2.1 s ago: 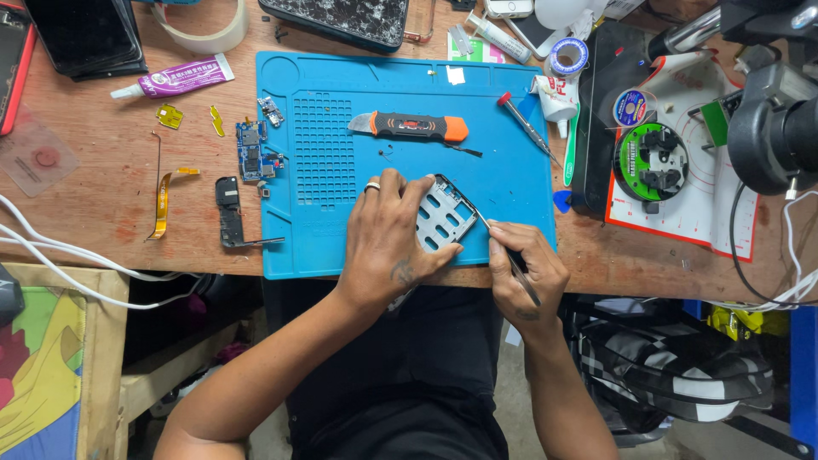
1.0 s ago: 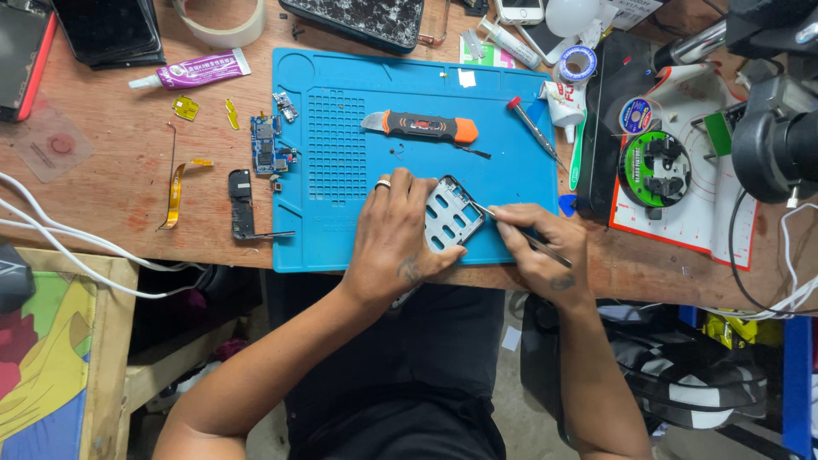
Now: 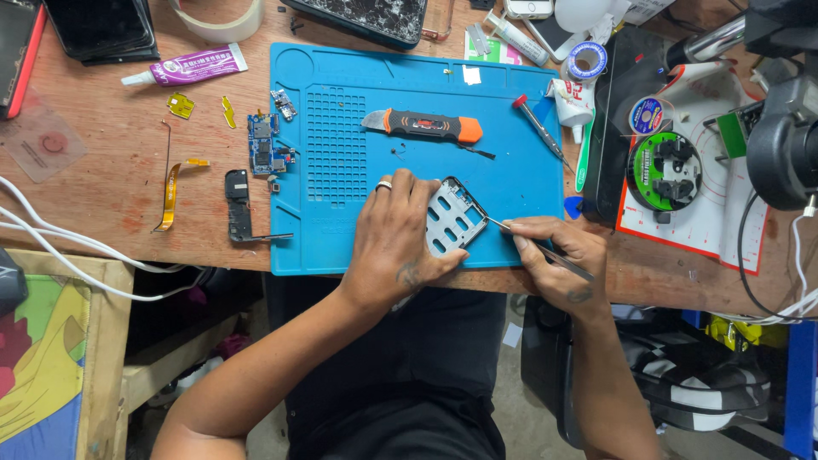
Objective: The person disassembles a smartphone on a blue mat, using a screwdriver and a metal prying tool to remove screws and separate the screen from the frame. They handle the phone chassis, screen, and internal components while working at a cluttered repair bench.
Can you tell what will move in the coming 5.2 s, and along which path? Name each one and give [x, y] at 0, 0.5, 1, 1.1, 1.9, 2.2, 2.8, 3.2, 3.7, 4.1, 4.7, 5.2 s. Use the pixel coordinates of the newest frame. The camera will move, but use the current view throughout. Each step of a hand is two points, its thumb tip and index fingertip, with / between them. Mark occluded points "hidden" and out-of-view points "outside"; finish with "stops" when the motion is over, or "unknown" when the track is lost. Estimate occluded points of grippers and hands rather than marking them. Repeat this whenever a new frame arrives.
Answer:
metal tweezers: [541, 248] [549, 237] [542, 232] [542, 231] [539, 228] [542, 234] [539, 252] [535, 248] [532, 243] [525, 238] [543, 218] [545, 214]
right hand: [519, 235]/[514, 225] [529, 226]/[524, 215] [516, 222]/[512, 212] [517, 222]/[512, 211] [517, 219]/[511, 207] [519, 224]/[513, 211] [519, 235]/[517, 226] [515, 232]/[512, 223] [511, 228]/[508, 219] [507, 226]/[503, 215] [516, 215]/[510, 205] [522, 211]/[516, 202]

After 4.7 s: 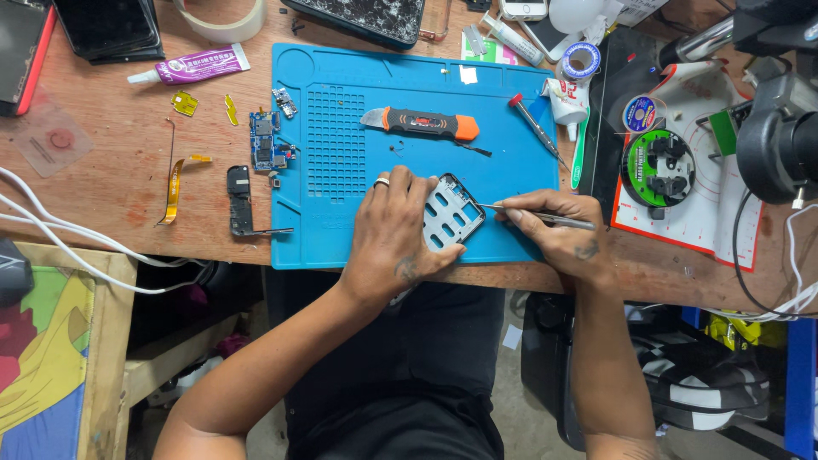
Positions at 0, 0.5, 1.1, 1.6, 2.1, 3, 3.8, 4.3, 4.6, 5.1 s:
black and silver phone chassis: [427, 239] [428, 240] [434, 249] [431, 261] [429, 255] [460, 210] [421, 131] [395, 144] stops
metal tweezers: [538, 215] [541, 211] [528, 227] [495, 239] [470, 238] [523, 194] [562, 200] [487, 252] [483, 245] [481, 248]
left hand: [458, 253]/[429, 181] [458, 253]/[429, 181] [466, 249]/[431, 185] [441, 214]/[394, 201] [410, 197]/[395, 194] [454, 216]/[438, 173] [425, 160]/[408, 163] [409, 170]/[390, 170] stops
right hand: [512, 212]/[506, 202] [518, 208]/[512, 199] [506, 220]/[508, 200] [473, 236]/[475, 208] [446, 244]/[445, 213] [493, 175]/[500, 163] [544, 174]/[546, 163] [462, 233]/[471, 232] [459, 224]/[467, 223] [457, 230]/[463, 227]

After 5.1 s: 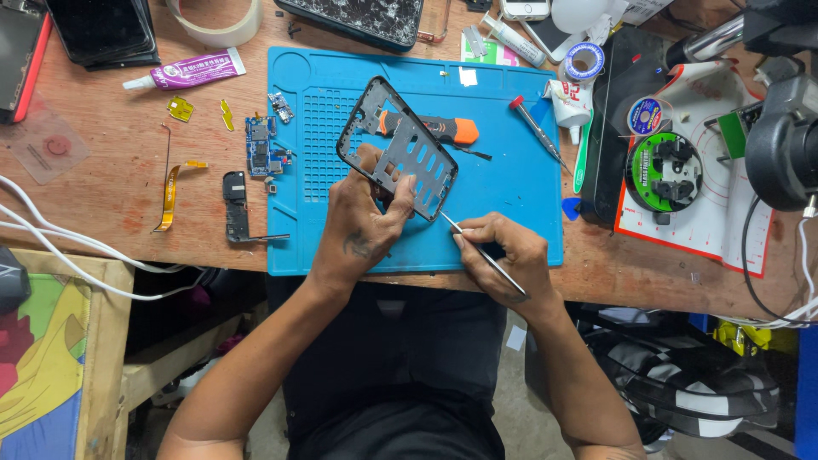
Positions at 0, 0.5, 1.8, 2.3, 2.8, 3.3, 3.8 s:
left hand: [412, 177]/[395, 178] [412, 177]/[394, 177] [406, 164]/[390, 156] stops

